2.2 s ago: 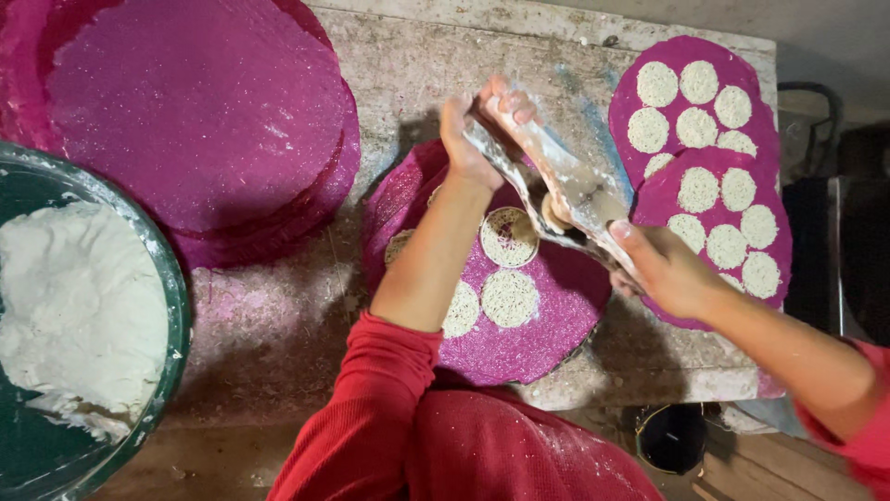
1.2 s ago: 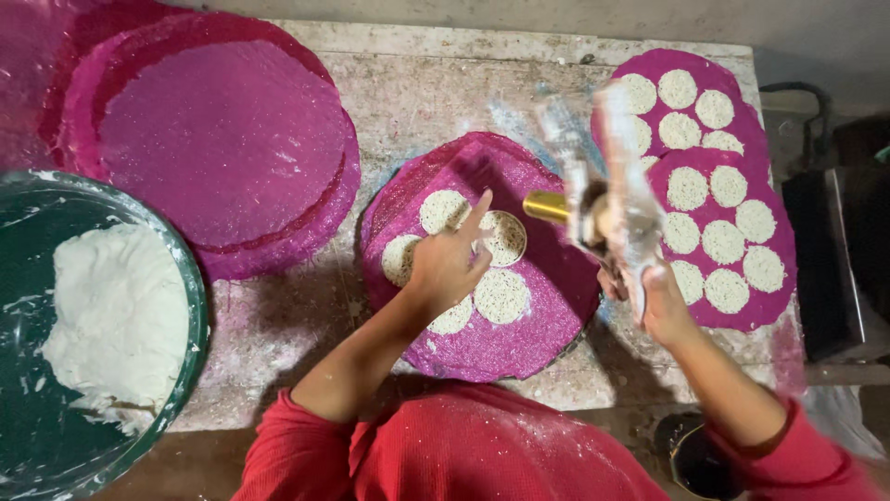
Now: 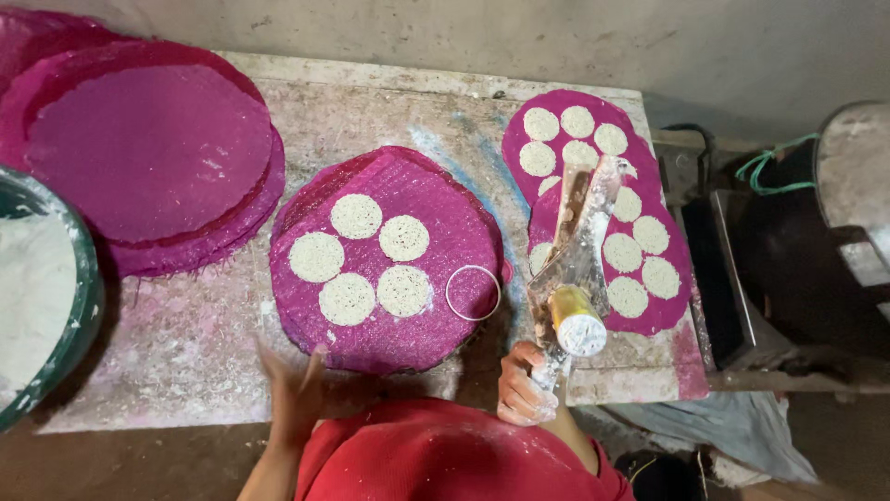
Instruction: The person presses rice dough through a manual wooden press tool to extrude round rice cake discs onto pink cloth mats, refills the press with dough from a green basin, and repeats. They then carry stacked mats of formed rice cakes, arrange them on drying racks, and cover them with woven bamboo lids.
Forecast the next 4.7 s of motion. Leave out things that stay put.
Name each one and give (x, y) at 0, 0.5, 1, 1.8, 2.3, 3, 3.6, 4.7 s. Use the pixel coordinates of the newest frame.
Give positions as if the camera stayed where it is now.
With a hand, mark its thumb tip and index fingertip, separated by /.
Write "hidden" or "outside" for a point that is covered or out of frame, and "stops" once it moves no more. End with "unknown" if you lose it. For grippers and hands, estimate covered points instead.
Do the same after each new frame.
wooden dough press with brass barrel: (574, 271) (563, 273) (578, 290) (553, 282) (389, 303) (344, 294) (343, 293) (391, 248)
pink mesh mat with rice cakes: (387, 264) (368, 263) (371, 232) (385, 233) (364, 240) stops
stack of red mats on round stand: (327, 181) (365, 161) (401, 146) (422, 149) (449, 189) stops
left hand: (326, 347)/(261, 329) (285, 294)/(278, 266) (350, 271)/(337, 262) (327, 308)/(284, 283) (215, 225)/(290, 204) (218, 244)/(251, 262) (215, 236)/(247, 254) (337, 308)/(323, 272)
right hand: (563, 342)/(529, 358) (562, 330)/(518, 352) (599, 334)/(527, 319) (579, 338)/(508, 324) (463, 309)/(463, 333) (396, 294)/(439, 323) (396, 293)/(428, 322) (439, 273)/(449, 291)

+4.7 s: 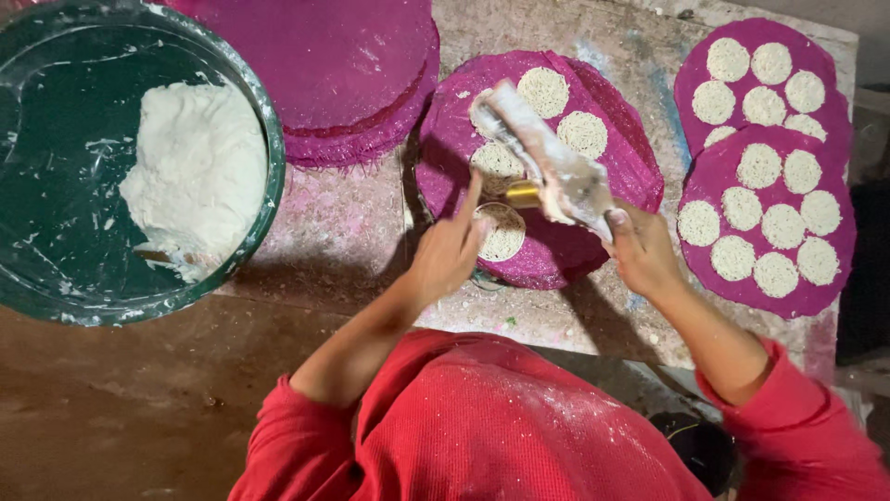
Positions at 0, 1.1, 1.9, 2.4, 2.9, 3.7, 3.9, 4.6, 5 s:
wooden dough press with brass barrel: (556, 174) (718, 233) (521, 377) (320, 287) (249, 227) (216, 227) (233, 224) (3, 233) outside
white plastic ring mold: (496, 232) (541, 245) (548, 227) stops
dough-covered spatula: (170, 257) (170, 257) (170, 257) hidden hidden hidden hidden (123, 250) (137, 246)
left hand: (481, 226)/(465, 186) (548, 283)/(530, 202) (514, 364)/(524, 350) (239, 302)/(263, 283) (257, 286)/(263, 291) (228, 277)/(236, 275) (243, 271)/(261, 285) (52, 227)/outside (59, 230)/outside
right hand: (615, 209)/(603, 229) (717, 306)/(658, 283) (609, 401)/(602, 326) (495, 253)/(488, 218) (281, 241)/(246, 263) (275, 206)/(183, 229) (274, 196)/(182, 238) (218, 230)/(230, 221) (176, 204)/(177, 197)

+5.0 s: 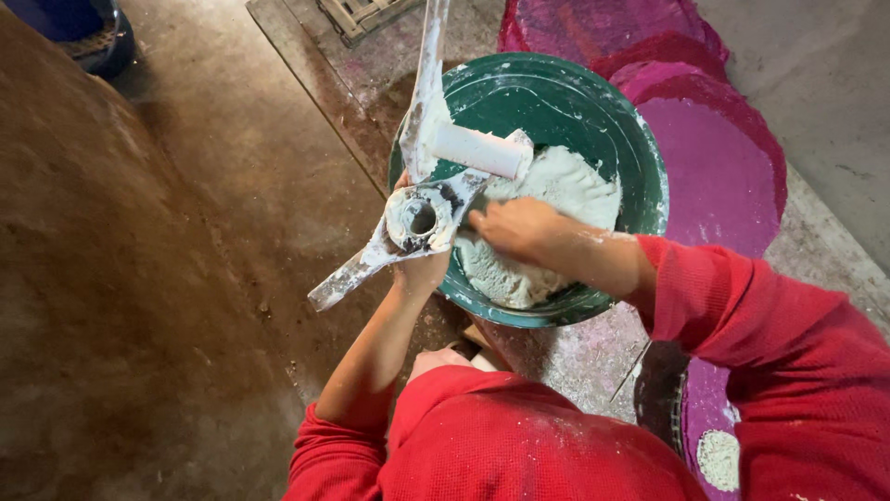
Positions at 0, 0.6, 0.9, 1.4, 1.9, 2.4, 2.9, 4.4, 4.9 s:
wooden dough press with brass barrel: (424, 188) (432, 173) (510, 228) (515, 212) (509, 171) (506, 185) (509, 238) (463, 179) (405, 110)
dough-covered spatula: (497, 261) (546, 284) (608, 260) (606, 268) (588, 228) (586, 250) (568, 289) (510, 247) (510, 231)
left hand: (456, 209)/(426, 174) (461, 194)/(432, 152) (529, 255)/(535, 190) (529, 255)/(516, 214) (520, 208)/(515, 167) (508, 211)/(492, 150) (518, 282)/(519, 232) (493, 210)/(474, 147) (428, 150)/(401, 108)
right hand: (493, 229)/(492, 222) (585, 287)/(568, 276) (682, 285)/(658, 273) (672, 311)/(655, 283) (612, 273)/(593, 244) (631, 273)/(615, 262) (651, 321)/(636, 306) (562, 294)/(546, 252) (557, 267)/(533, 235)

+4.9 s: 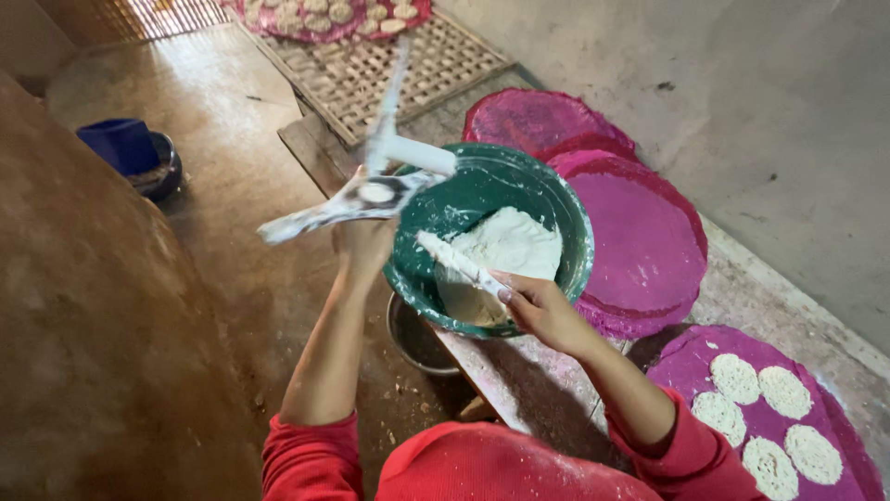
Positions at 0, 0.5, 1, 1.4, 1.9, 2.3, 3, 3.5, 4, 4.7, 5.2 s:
wooden dough press with brass barrel: (378, 178) (683, 383) outside outside outside outside outside outside outside outside outside
left hand: (396, 204)/(376, 178) (610, 416)/(634, 364) outside outside (825, 465)/(861, 460) (749, 393)/(779, 410) (780, 395)/(801, 414) (786, 414)/(807, 435) (797, 397)/(840, 428) outside outside/(858, 490)
right hand: (505, 292)/(485, 270) (880, 397)/(808, 299) outside outside outside outside outside outside outside outside outside

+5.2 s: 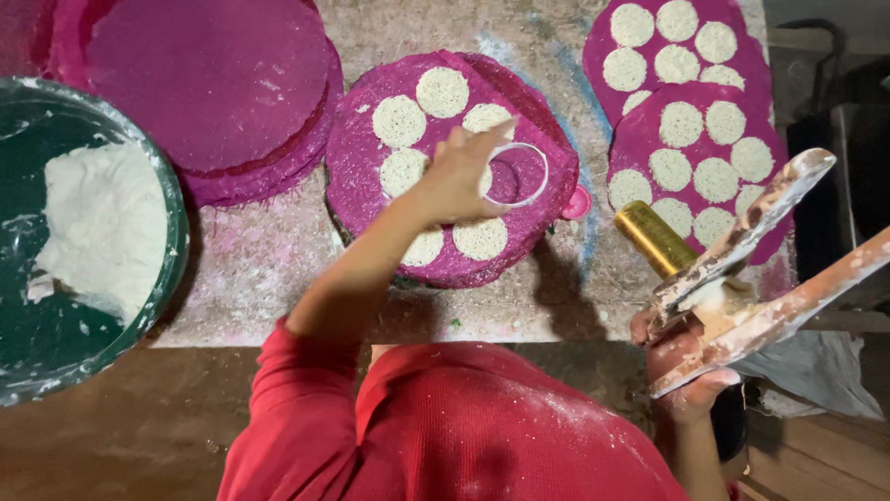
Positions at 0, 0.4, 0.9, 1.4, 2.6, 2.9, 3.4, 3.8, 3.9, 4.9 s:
wooden dough press with brass barrel: (723, 289) (707, 265) (562, 152) (558, 146) (550, 113) (567, 119) (700, 191) (729, 214) (690, 169) (223, 129)
white plastic ring mold: (516, 174) (532, 179) (526, 179) (526, 179) (526, 179) (526, 179) (526, 181) (476, 148) (377, 165) (278, 306)
left hand: (498, 219)/(508, 122) (531, 214)/(545, 125) (440, 73)/(474, 84) (447, 85)/(476, 96) (439, 42)/(479, 50) (501, 100)/(521, 125) (520, 215)/(534, 128) (482, 197)/(460, 105) (393, 213)/(348, 115) (333, 191)/(328, 161)
right hand: (737, 387)/(695, 293) (724, 351)/(659, 303) (621, 161)/(628, 218) (608, 156)/(628, 192) (611, 132)/(626, 172) (625, 144)/(610, 174) (702, 255)/(650, 243) (720, 281)/(678, 256) (670, 243)/(646, 223) (556, 125)/(557, 111)

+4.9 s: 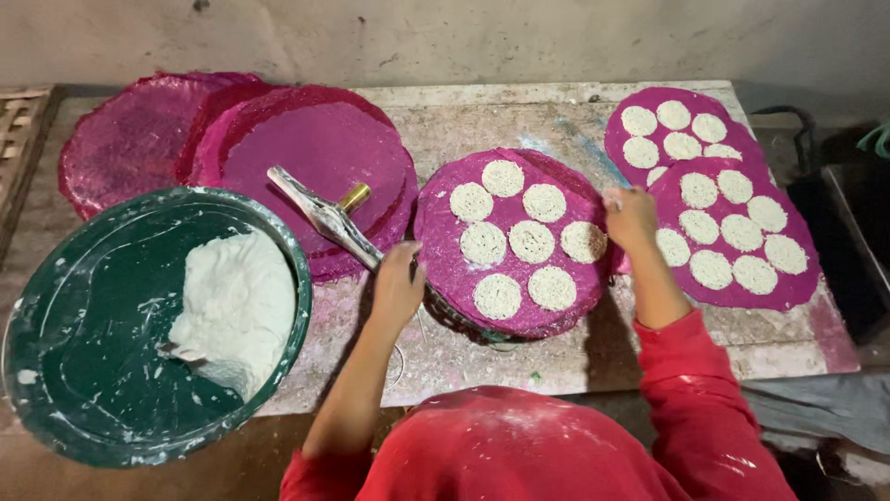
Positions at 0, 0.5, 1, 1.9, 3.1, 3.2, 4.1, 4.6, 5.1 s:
pink mesh mat with rice cakes: (512, 244) (510, 241) (534, 239) (725, 295) stops
left hand: (425, 260)/(421, 236) (441, 235)/(417, 222) (456, 211)/(447, 201) (628, 277)/(619, 250) (802, 346)/(787, 328) (819, 345)/(803, 328) (811, 288)/(796, 274) (843, 204)/(827, 203) outside
right hand: (602, 196)/(600, 185) (600, 206)/(605, 205) (636, 211)/(644, 204) outside outside outside outside outside outside

